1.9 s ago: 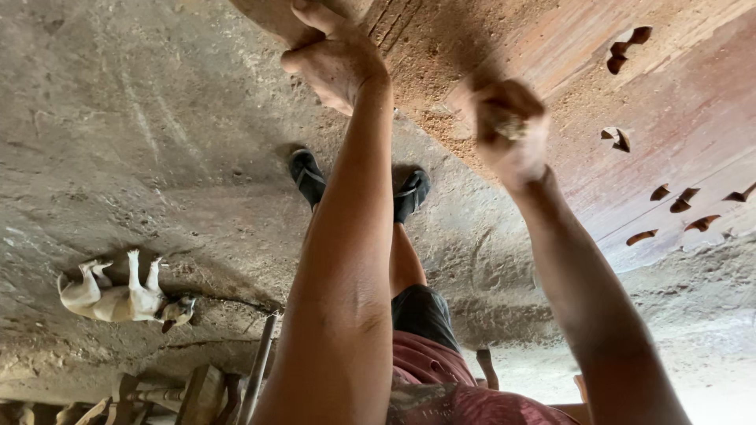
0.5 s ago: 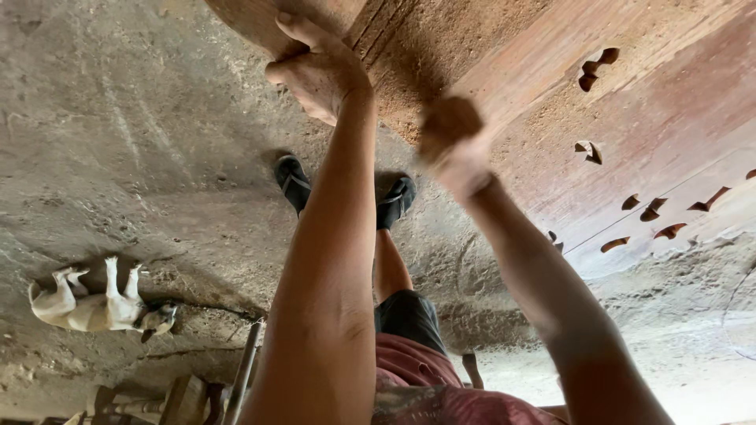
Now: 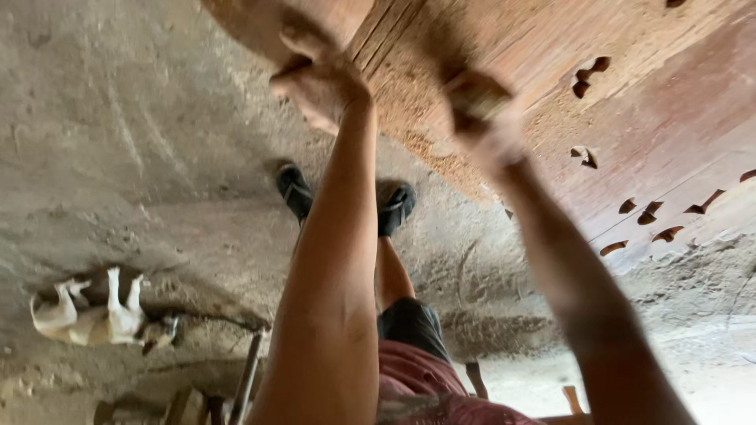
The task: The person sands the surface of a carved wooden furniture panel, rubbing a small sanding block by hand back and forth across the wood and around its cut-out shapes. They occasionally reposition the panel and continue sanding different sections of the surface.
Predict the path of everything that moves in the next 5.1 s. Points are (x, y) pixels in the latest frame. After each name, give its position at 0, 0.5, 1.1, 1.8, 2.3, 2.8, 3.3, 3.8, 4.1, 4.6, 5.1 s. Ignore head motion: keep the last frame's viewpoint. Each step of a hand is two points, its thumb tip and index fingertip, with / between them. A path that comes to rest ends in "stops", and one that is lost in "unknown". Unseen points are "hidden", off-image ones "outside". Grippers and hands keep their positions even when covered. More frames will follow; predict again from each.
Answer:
small hand scraper with a worn handle: (477, 104) (594, 24) (442, 140) hidden hidden hidden hidden hidden hidden hidden hidden
right hand: (481, 72)/(473, 83) (553, 23)/(543, 30) (451, 92)/(445, 99) unknown

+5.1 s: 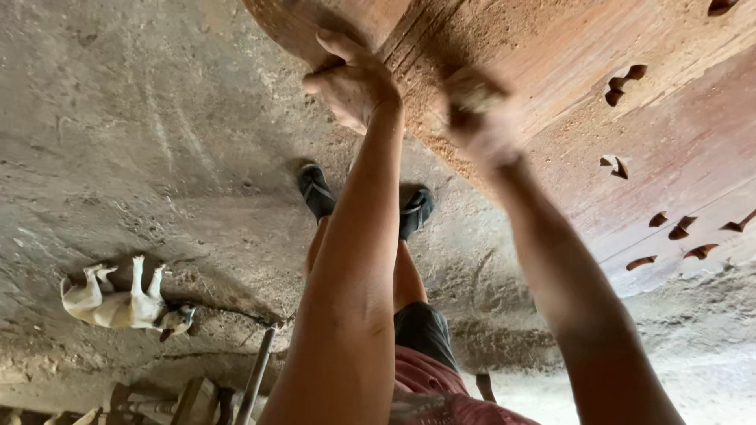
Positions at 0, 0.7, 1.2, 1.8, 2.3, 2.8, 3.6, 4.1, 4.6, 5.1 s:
small hand scraper with a worn handle: hidden hidden hidden hidden hidden hidden hidden hidden (499, 97) (503, 255)
left hand: (321, 34)/(326, 72) (320, 35)/(322, 74) (320, 35)/(321, 76) (323, 37)/(323, 81) (328, 38)/(327, 81) (325, 37)/(325, 81) (324, 32)/(323, 76) (322, 34)/(324, 76) (317, 25)/(326, 68) (332, 35)/(320, 37)

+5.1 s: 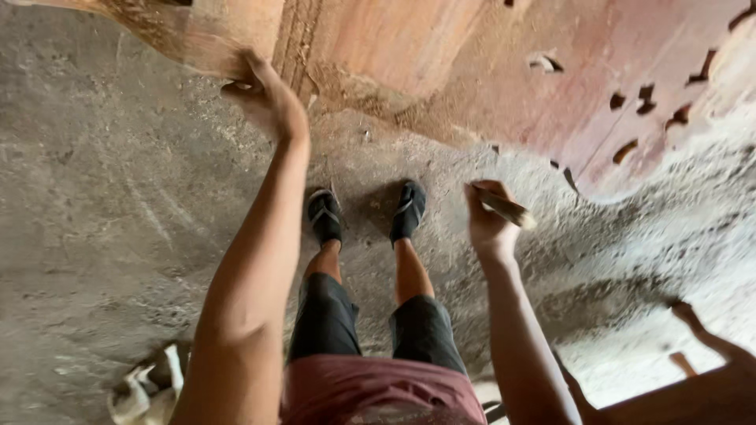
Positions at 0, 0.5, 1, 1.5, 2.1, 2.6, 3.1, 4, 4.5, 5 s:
small hand scraper with a worn handle: (502, 207) (506, 255) (525, 164) outside (497, 101) outside (545, 53) (460, 164) (498, 106) (536, 60)
left hand: (258, 61)/(254, 72) (274, 200)/(263, 193) (320, 68)/(309, 91) (304, 96)/(307, 134) (318, 93)/(321, 131) (325, 79)/(328, 121) (331, 75)/(333, 118) (338, 75)/(340, 120) (333, 76)/(338, 119) (334, 77)/(334, 120)
right hand: (468, 189)/(473, 192) (474, 235)/(480, 234) (491, 162)/(494, 166) outside/(544, 17) (508, 45)/(497, 54) outside outside (467, 117)/(461, 124) (494, 70)/(487, 81) (501, 58)/(492, 70)

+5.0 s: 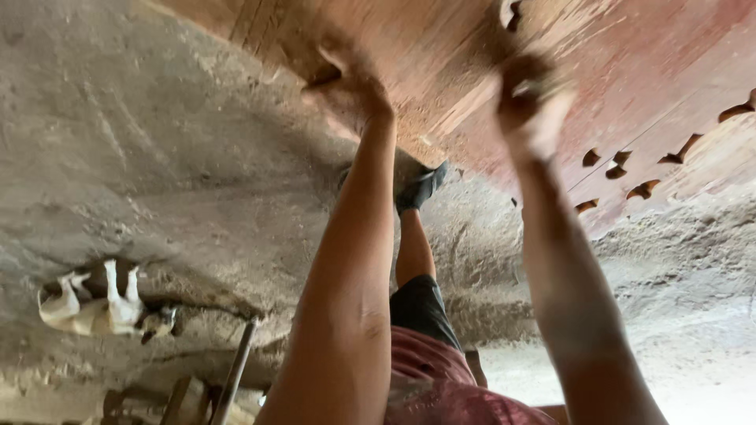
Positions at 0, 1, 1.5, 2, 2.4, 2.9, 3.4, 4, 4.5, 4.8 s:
small hand scraper with a worn handle: (534, 89) (567, 53) (583, 35) (439, 150) (416, 165) (494, 111) (466, 122) (507, 97) (457, 128) (448, 120)
right hand: (502, 75)/(489, 85) (601, 6)/(585, 13) (560, 26)/(546, 34) (467, 85)/(459, 93) (437, 119)/(429, 125) (465, 99)/(456, 103) (460, 91)/(453, 99) (482, 76)/(472, 83) (452, 97)/(444, 105) (446, 98)/(440, 107)

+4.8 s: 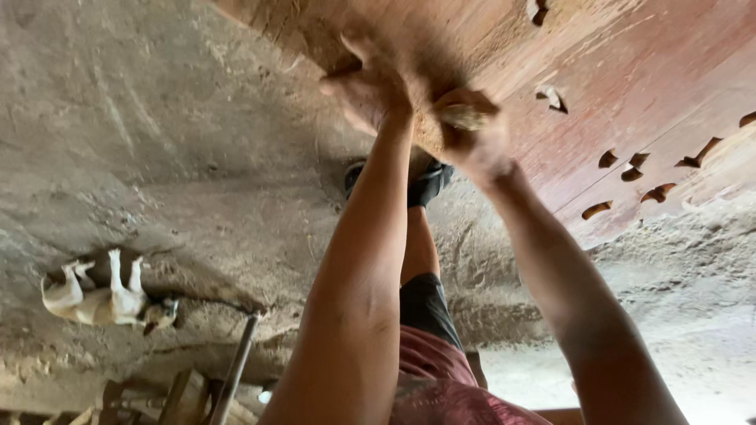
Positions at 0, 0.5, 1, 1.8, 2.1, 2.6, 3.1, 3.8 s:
small hand scraper with a worn handle: (462, 117) (533, 64) (470, 103) (573, 12) (531, 42) (517, 158) (456, 128) outside
left hand: (350, 34)/(337, 79) (348, 34)/(345, 74) (349, 33)/(341, 77) (348, 34)/(340, 79) (345, 32)/(336, 78) (326, 29)/(326, 64) (433, 165)/(431, 142) outside
right hand: (460, 95)/(454, 104) (506, 52)/(497, 62) (477, 69)/(470, 80) (538, 9)/(523, 29) (507, 22)/(504, 44) (481, 139)/(484, 144) (442, 151)/(457, 137) (502, 106)/(555, 104)

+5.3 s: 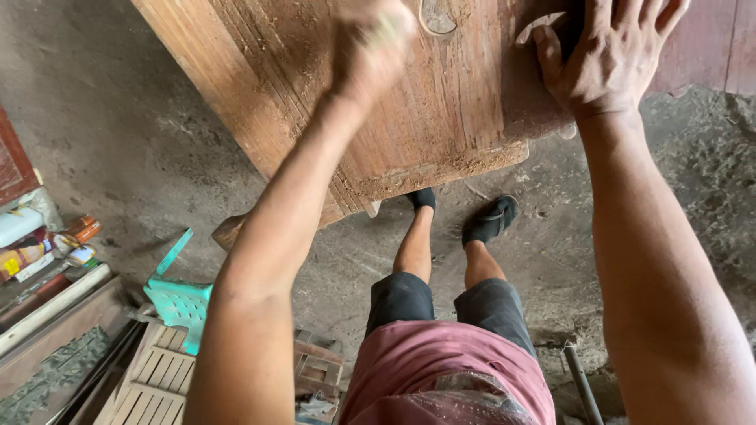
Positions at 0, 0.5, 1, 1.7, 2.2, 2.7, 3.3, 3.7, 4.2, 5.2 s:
small hand scraper with a worn handle: (380, 28) (380, 12) (399, 17) (404, 47) (395, 41) (376, 46) (431, 99) (415, 53) (425, 76) (414, 71)
left hand: (416, 22)/(412, 53) (422, 25)/(418, 54) (433, 25)/(425, 55) (421, 18)/(418, 44) (409, 13)/(408, 45) (407, 28)/(404, 59) (443, 49)/(433, 74) (445, 47)/(431, 67) (444, 40)/(436, 62) (442, 61)/(435, 78)

